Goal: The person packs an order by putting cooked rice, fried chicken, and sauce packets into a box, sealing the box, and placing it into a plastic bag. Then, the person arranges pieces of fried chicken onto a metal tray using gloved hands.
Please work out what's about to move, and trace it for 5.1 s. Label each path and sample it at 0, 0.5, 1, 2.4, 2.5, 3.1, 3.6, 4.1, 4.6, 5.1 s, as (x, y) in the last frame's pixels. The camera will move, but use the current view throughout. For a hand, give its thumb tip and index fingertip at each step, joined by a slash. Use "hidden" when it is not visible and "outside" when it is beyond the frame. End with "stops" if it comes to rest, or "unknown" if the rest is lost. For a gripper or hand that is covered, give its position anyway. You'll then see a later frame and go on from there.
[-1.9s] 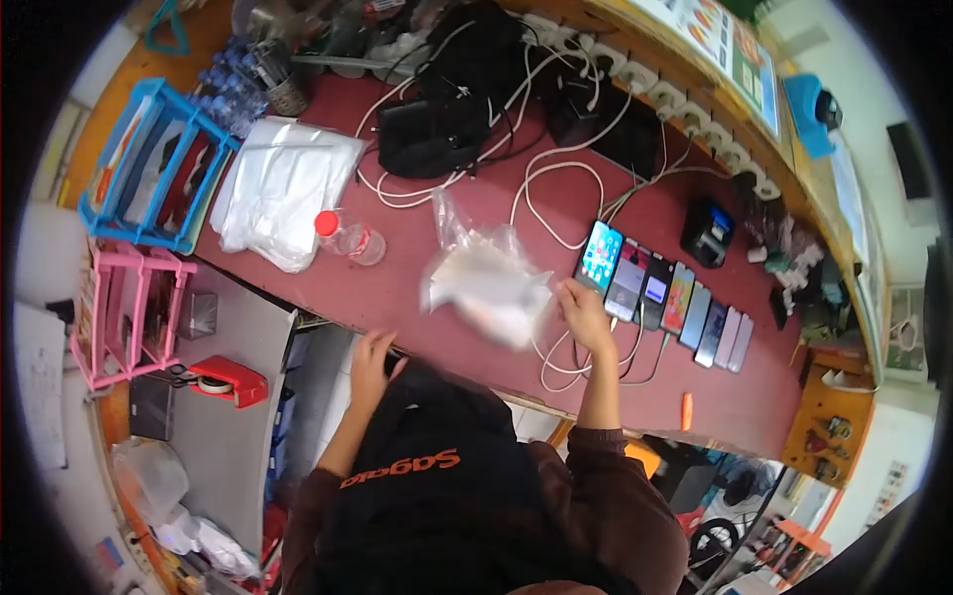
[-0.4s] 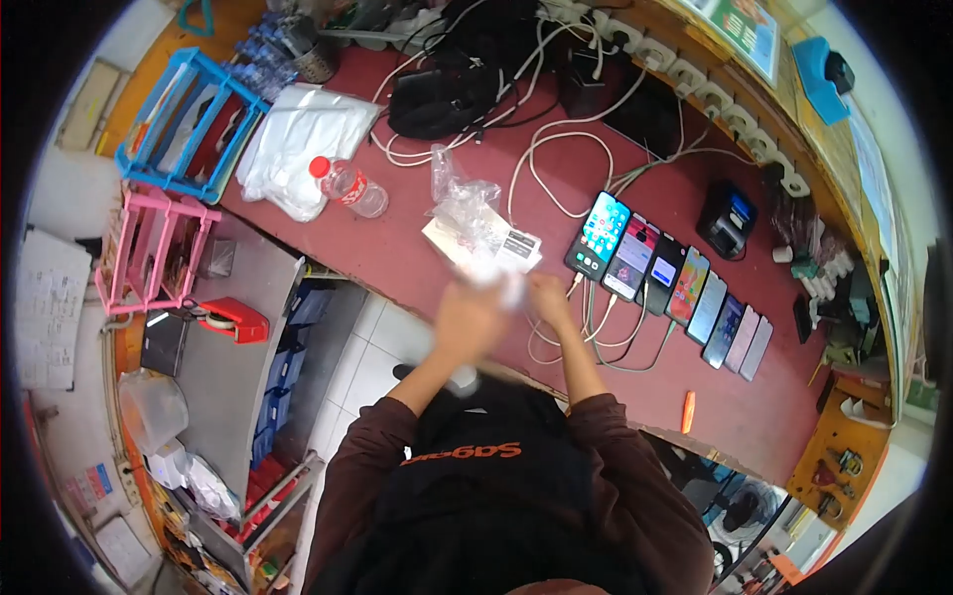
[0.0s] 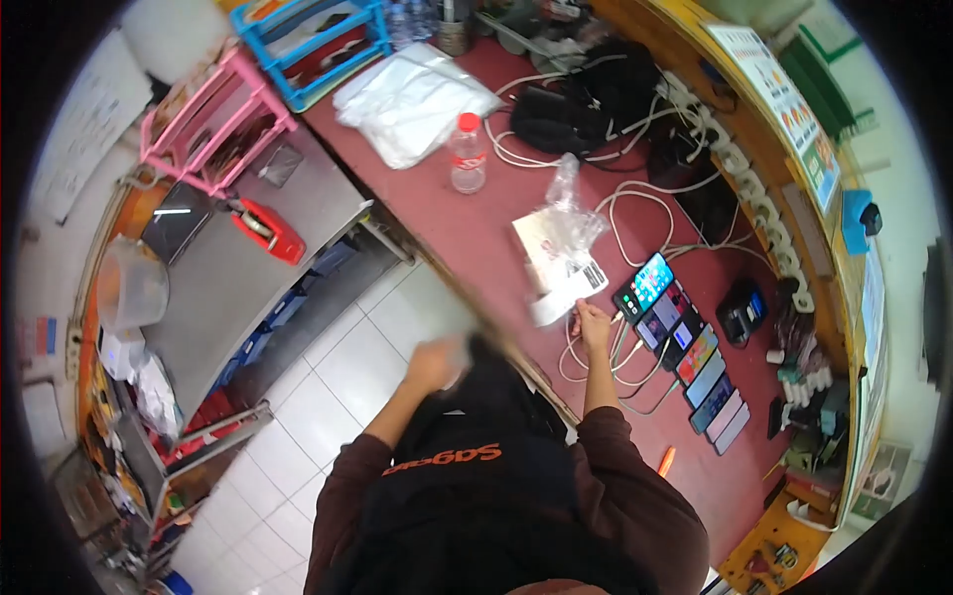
clear plastic bag with food box: (560, 253) (563, 249) (541, 249) (547, 234) (547, 234) (558, 234) (556, 238) (557, 242) hidden hidden
left hand: (461, 362)/(460, 331) (333, 517)/(330, 517) (336, 437)/(333, 435) (337, 375)/(331, 365) (375, 329)/(373, 315) (542, 317)/(572, 291) (527, 322)/(550, 301) (293, 447)/(287, 440) (308, 544)/(307, 540) (313, 591)/(320, 591)
right hand: (576, 300)/(573, 313) (577, 295)/(580, 292) (508, 273)/(544, 265) (424, 239)/(422, 236) (514, 240)/(512, 237) (582, 272)/(582, 276) (565, 264)/(599, 285) (539, 285)/(555, 264) (290, 348)/(284, 323) outside

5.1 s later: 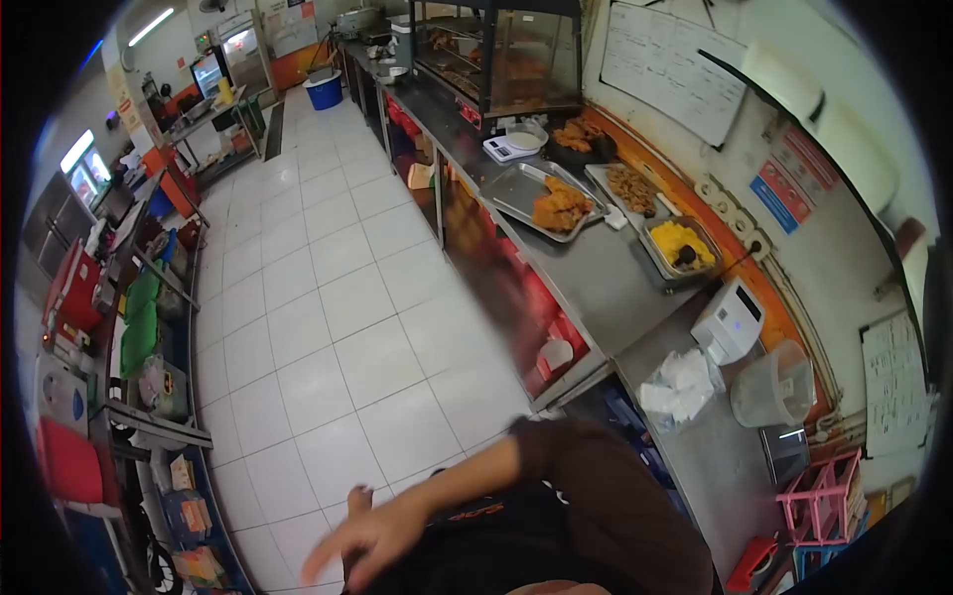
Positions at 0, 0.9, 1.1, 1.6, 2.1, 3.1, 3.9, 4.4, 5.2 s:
metal tray: (545, 201) (534, 179) (539, 189) (546, 172) (548, 198) (548, 198) (548, 198) (538, 193) (539, 188)
left hand: (379, 500)/(371, 498) (493, 192)/(488, 195) (495, 194)/(490, 195) (539, 111)/(537, 113) (520, 117)/(521, 116) (506, 121)/(504, 120) (513, 140)/(513, 137) (505, 182)/(502, 183) (505, 181)/(502, 181)
right hand: (365, 577)/(324, 573) (515, 183)/(518, 185) (516, 182)/(520, 183) (490, 138)/(495, 141) (528, 121)/(531, 121) (520, 123)/(530, 116) (568, 136)/(572, 133) (564, 177)/(581, 177) (557, 175)/(580, 177)

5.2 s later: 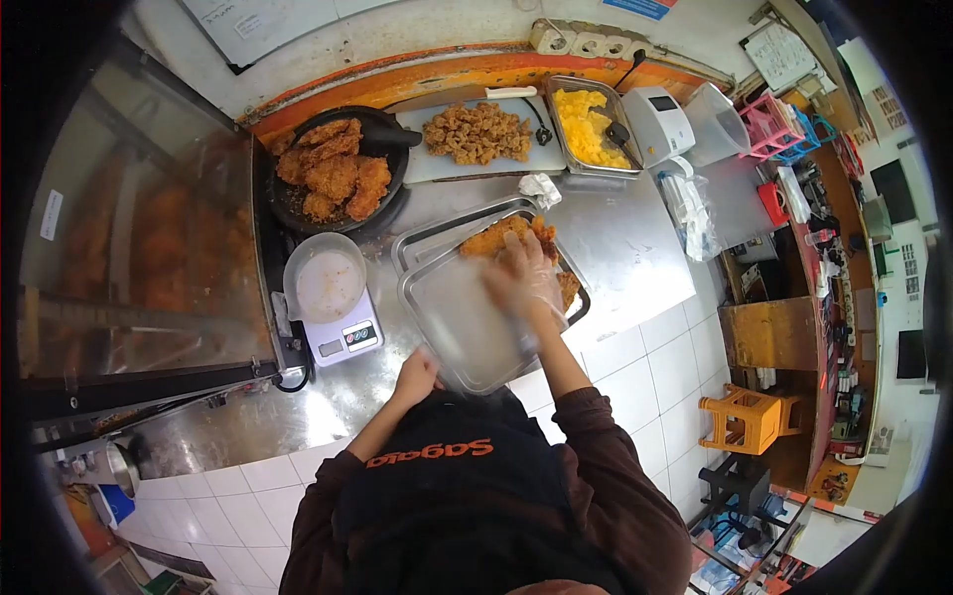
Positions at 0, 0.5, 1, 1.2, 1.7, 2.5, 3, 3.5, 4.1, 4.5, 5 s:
oblong fried chicken piece: (567, 290) (565, 297) (562, 303) (562, 305) (515, 299) (509, 296) stops
reddish fried chicken piece: (368, 186) (368, 186) (368, 186) (368, 186) (368, 186) (383, 167) (574, 298) (509, 307) stops
long fried chicken piece: (329, 138) (329, 138) (329, 138) (329, 138) (329, 138) (329, 138) (329, 138) (329, 138) (308, 146) (313, 143) (413, 183)
left hand: (438, 357)/(433, 362) (439, 357)/(434, 361) (440, 359)/(438, 354) (440, 359)/(438, 354) (440, 362)/(439, 367) (376, 430)/(376, 435) (421, 378)/(420, 371) (444, 365)/(446, 368) (388, 373)/(393, 371) (385, 373)/(390, 370) (393, 375)/(395, 372)
right hand: (499, 277)/(518, 237) (504, 274)/(524, 236) (525, 264)/(547, 245) (549, 311)/(562, 296) (497, 296)/(511, 285) (404, 161)/(403, 160) (558, 307)/(578, 299) (457, 233)/(466, 228) (305, 155)/(293, 129) (332, 135)/(297, 118) (412, 175)/(418, 172)

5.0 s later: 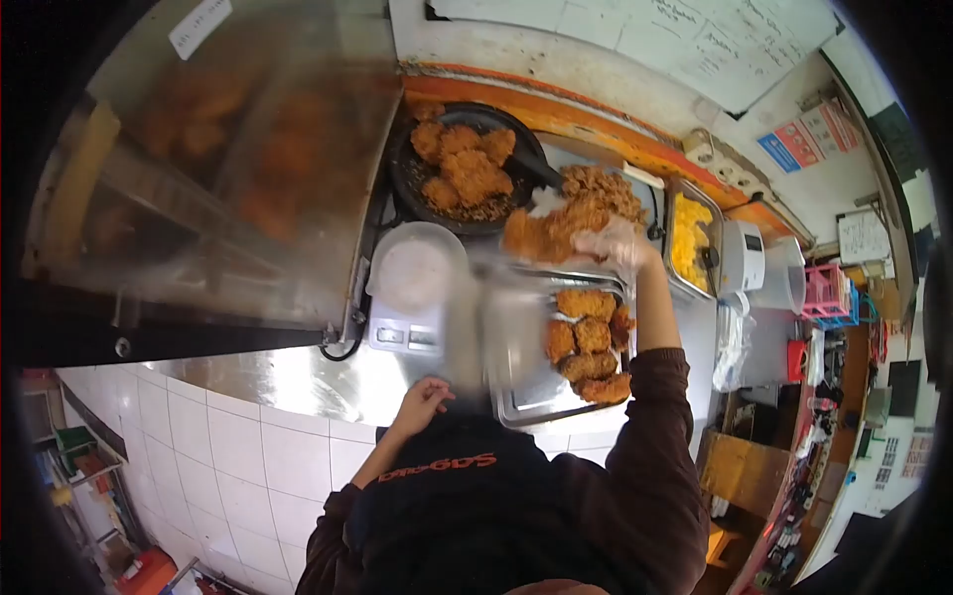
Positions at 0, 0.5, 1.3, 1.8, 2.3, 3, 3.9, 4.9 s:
long fried chicken piece: (554, 231) (479, 157) (529, 321) (527, 319) (527, 319) (527, 319) (519, 326) (527, 314)
left hand: (444, 390)/(445, 387) (466, 398)/(468, 394) (478, 395)/(479, 392) (547, 401)/(537, 381) (574, 405)/(559, 394) (594, 417)/(587, 414) (461, 404)/(463, 396) (396, 446)/(391, 437)
right hand: (575, 235)/(573, 230) (508, 155)/(507, 148) (548, 307)/(552, 297) (549, 329)/(559, 305) (598, 327)/(580, 310) (613, 346)/(609, 318) (532, 329)/(537, 320) (531, 382)/(516, 350)

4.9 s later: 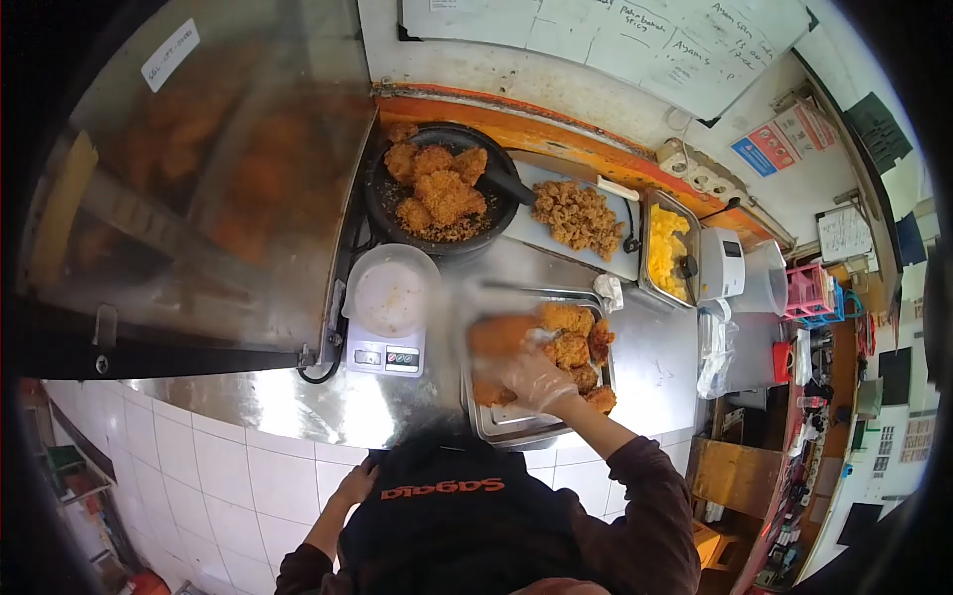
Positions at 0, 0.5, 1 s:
large fried chicken piece: (447, 195) (434, 188) (501, 333)
right hand: (509, 400)/(492, 368) (426, 212)/(445, 163) (502, 365)/(492, 306)

